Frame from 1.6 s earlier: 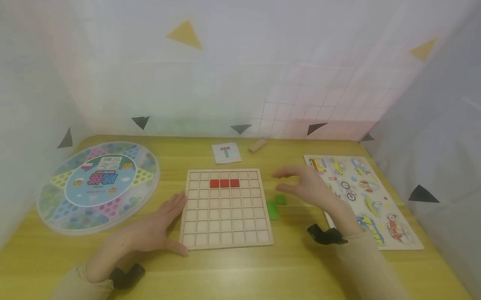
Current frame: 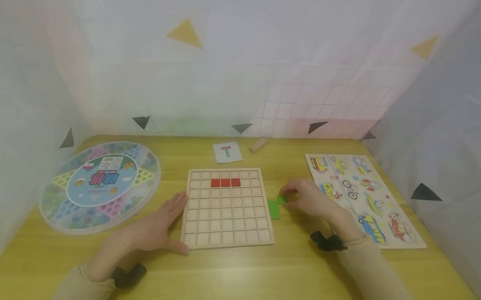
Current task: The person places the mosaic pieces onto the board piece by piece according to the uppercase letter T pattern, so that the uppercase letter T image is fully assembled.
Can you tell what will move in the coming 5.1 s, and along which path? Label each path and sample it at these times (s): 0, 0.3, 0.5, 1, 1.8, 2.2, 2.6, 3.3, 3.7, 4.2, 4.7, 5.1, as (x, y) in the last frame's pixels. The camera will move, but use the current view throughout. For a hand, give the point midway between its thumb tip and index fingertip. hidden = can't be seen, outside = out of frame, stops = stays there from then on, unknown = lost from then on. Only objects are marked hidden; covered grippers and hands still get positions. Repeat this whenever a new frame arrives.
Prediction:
green square tile: (282, 200) (281, 199) (281, 199) (280, 198) (280, 197) (280, 195) (262, 186) (235, 180) (233, 184) (227, 191) stops
right hand: (288, 200) (288, 199) (288, 198) (287, 198) (287, 199) (286, 196) (268, 188) (242, 181) (239, 184) (232, 190) stops

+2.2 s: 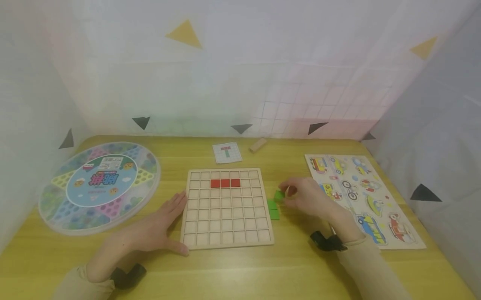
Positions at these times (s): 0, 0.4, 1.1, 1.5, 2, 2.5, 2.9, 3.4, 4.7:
green square tile: (280, 196) (262, 186) (235, 181) (233, 184) (226, 192) stops
right hand: (286, 196) (268, 188) (242, 182) (239, 185) (231, 191) stops

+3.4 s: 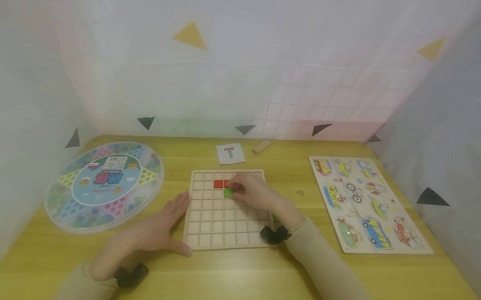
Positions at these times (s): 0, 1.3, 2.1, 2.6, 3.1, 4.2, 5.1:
right hand: (234, 192) (235, 192) (262, 179) (286, 191) (286, 198) (280, 206) (281, 207)

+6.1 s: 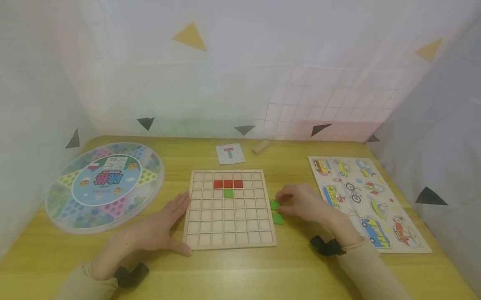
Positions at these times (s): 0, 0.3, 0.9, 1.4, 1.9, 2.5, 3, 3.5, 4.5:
green square tile: (275, 204) (275, 204) (275, 200) (254, 196) (232, 195) (228, 198) (225, 202) stops
right hand: (281, 205) (281, 205) (282, 200) (262, 196) (240, 195) (236, 199) (231, 201) (234, 201) (235, 203)

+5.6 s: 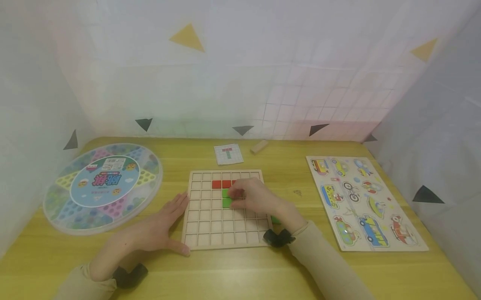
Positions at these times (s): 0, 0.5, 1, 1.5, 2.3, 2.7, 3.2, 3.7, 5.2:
right hand: (234, 202) (234, 202) (244, 190) (274, 191) (284, 201) (282, 210) (281, 218) stops

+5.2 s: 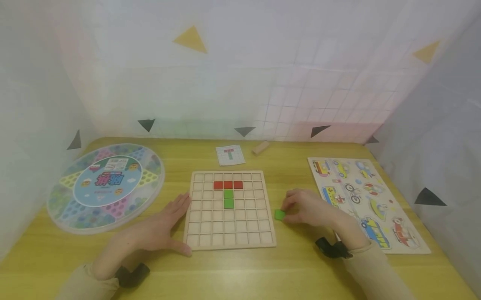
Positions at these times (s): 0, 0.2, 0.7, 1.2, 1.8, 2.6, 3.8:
green square tile: (280, 215) (279, 215) (276, 211) (249, 204) (234, 202) (230, 209) (230, 214)
right hand: (286, 217) (286, 217) (283, 214) (257, 207) (244, 204) (236, 212) (237, 215)

